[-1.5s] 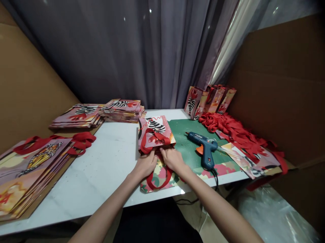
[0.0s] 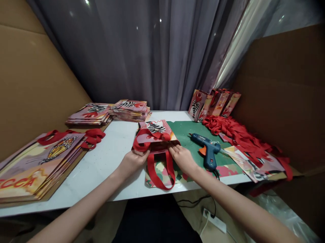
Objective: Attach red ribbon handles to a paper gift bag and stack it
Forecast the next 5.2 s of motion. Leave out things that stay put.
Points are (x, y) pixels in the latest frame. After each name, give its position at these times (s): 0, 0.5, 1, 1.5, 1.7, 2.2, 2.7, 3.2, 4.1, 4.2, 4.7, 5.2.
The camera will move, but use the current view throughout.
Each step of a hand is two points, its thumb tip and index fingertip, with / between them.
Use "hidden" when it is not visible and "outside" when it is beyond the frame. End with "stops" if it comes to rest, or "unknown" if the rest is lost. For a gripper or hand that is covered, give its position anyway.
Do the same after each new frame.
printed paper gift bag with red ribbon handles: (156, 136) (156, 137) (158, 138) (157, 140) (156, 140) (159, 140) (158, 141) (160, 141) (166, 144) (167, 144) (163, 145) (162, 144)
left hand: (140, 155)/(150, 150) (144, 148)/(148, 147) (150, 151)/(157, 146) (155, 152)/(156, 154) (154, 154)/(155, 157) (151, 155)/(155, 152) (146, 151)/(146, 155) (147, 152)/(150, 153) (155, 160)/(160, 158) (156, 158)/(161, 159) (156, 162)/(159, 164) (152, 161)/(157, 158)
right hand: (174, 154)/(171, 152) (176, 148)/(174, 150) (169, 148)/(167, 151) (165, 152)/(164, 155) (165, 153)/(164, 156) (163, 153)/(162, 153) (174, 150)/(173, 154) (179, 146)/(178, 152) (167, 158)/(166, 159) (168, 157)/(168, 162) (169, 165)/(168, 165) (180, 156)/(169, 152)

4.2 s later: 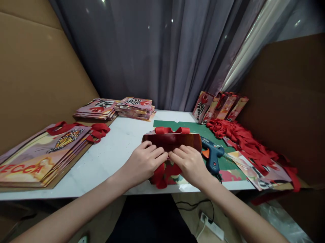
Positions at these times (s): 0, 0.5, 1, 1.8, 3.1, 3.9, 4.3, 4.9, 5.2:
printed paper gift bag with red ribbon handles: (171, 142) (167, 144) (167, 143) (167, 144) (165, 146) (170, 134) (170, 136) stops
left hand: (160, 156)/(165, 157) (160, 160)/(162, 162) (156, 158)/(160, 156) (152, 150)/(149, 158) (145, 155)/(144, 160) (158, 144)/(153, 152) (158, 144)/(153, 152) (158, 146)/(153, 153) (156, 146)/(151, 154)
right hand: (171, 156)/(171, 161) (172, 164)/(171, 164) (184, 156)/(173, 151) (180, 150)/(179, 156) (187, 150)/(185, 157) (170, 152)/(168, 153) (166, 157)/(167, 159) (166, 155)/(165, 160) (172, 154)/(165, 158)

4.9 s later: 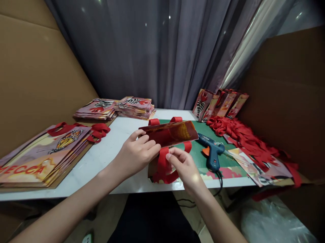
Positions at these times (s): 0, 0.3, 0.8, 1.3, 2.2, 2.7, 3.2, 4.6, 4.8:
printed paper gift bag with red ribbon handles: (169, 135) (169, 135) (169, 137) (163, 135) (158, 146) (157, 147) (161, 148) (166, 145) (164, 154)
left hand: (158, 144)/(153, 152) (155, 144)/(151, 153) (154, 146)/(152, 154) (146, 146)/(147, 152) (157, 166)/(160, 166) (150, 158)/(154, 162) (142, 157)/(150, 159) (142, 158)/(136, 148) (141, 164)/(141, 159)
right hand: (165, 154)/(165, 158) (171, 152)/(165, 156) (168, 154)/(168, 166) (194, 161)/(184, 153) (167, 165)/(165, 167) (170, 160)/(164, 155) (183, 155)/(177, 157) (190, 155)/(195, 146) (189, 161)/(189, 154)

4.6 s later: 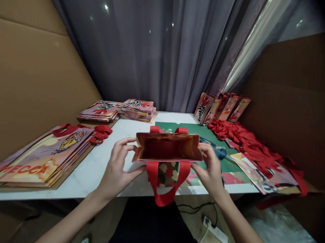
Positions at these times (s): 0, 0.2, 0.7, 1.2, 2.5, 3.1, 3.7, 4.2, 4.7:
printed paper gift bag with red ribbon handles: (167, 148) (165, 157) (165, 159) (163, 155) (163, 153) (161, 178) (153, 200) (153, 194) (146, 215)
left hand: (143, 160)/(137, 150) (143, 167)/(142, 162) (140, 169)/(133, 163) (145, 164)/(153, 162) (149, 169)/(148, 156) (139, 179)/(139, 166) (121, 207)/(124, 188) (128, 209)/(137, 181) (137, 172)/(137, 178)
right hand: (191, 159)/(196, 150) (191, 165)/(191, 158) (189, 169)/(188, 159) (185, 161)/(177, 162) (178, 166)/(176, 166) (179, 163)/(179, 158) (199, 131)/(200, 131) (173, 158)/(169, 157) (166, 171)/(165, 171)

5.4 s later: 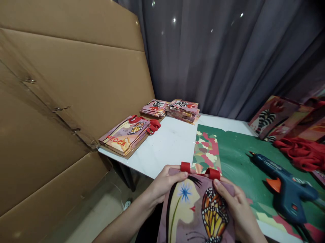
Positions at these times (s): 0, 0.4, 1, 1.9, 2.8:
printed paper gift bag with red ribbon handles: (198, 217) (191, 201) (162, 157) (122, 132) (131, 123)
left hand: (192, 175)/(194, 174) (183, 174)/(185, 172) (172, 188)/(181, 166) (139, 135)/(134, 126) (192, 117)/(192, 116)
right hand: (213, 181)/(211, 177) (207, 178)/(203, 178) (195, 147)/(184, 145) (193, 162)/(185, 167) unknown

